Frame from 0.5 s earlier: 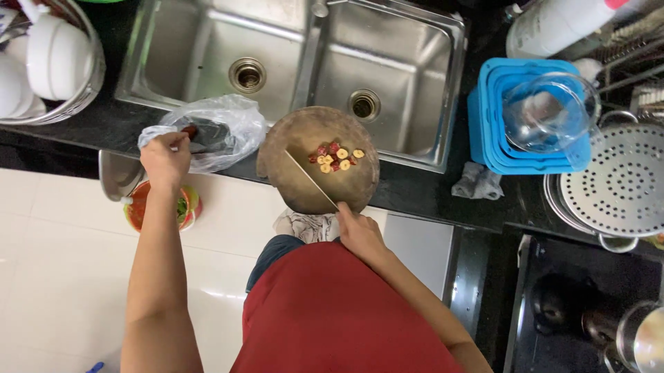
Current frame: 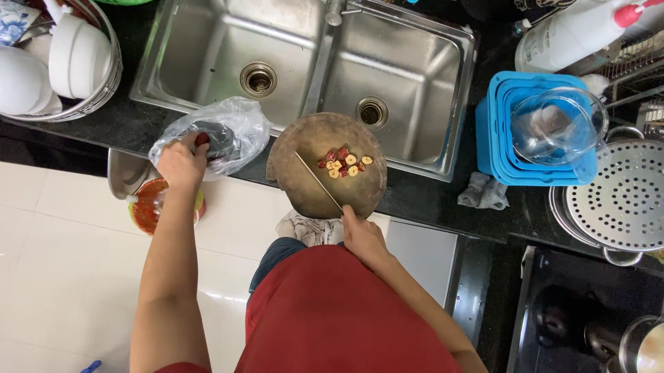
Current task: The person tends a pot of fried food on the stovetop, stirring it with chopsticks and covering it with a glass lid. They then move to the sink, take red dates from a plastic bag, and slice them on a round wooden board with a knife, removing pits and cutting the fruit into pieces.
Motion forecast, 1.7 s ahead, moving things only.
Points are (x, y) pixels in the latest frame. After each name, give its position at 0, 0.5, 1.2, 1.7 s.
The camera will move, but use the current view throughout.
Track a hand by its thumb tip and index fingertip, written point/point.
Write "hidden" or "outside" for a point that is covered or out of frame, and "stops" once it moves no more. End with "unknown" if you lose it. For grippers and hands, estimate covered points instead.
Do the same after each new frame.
whole red date: (201, 140) (211, 132) (301, 178) (301, 174)
left hand: (207, 146)/(197, 134) (214, 143)/(208, 131) (309, 175)/(308, 168) (308, 175)/(302, 166)
right hand: (344, 221)/(346, 213) (344, 219)/(346, 211) (356, 229)/(353, 213) (351, 223)/(350, 213)

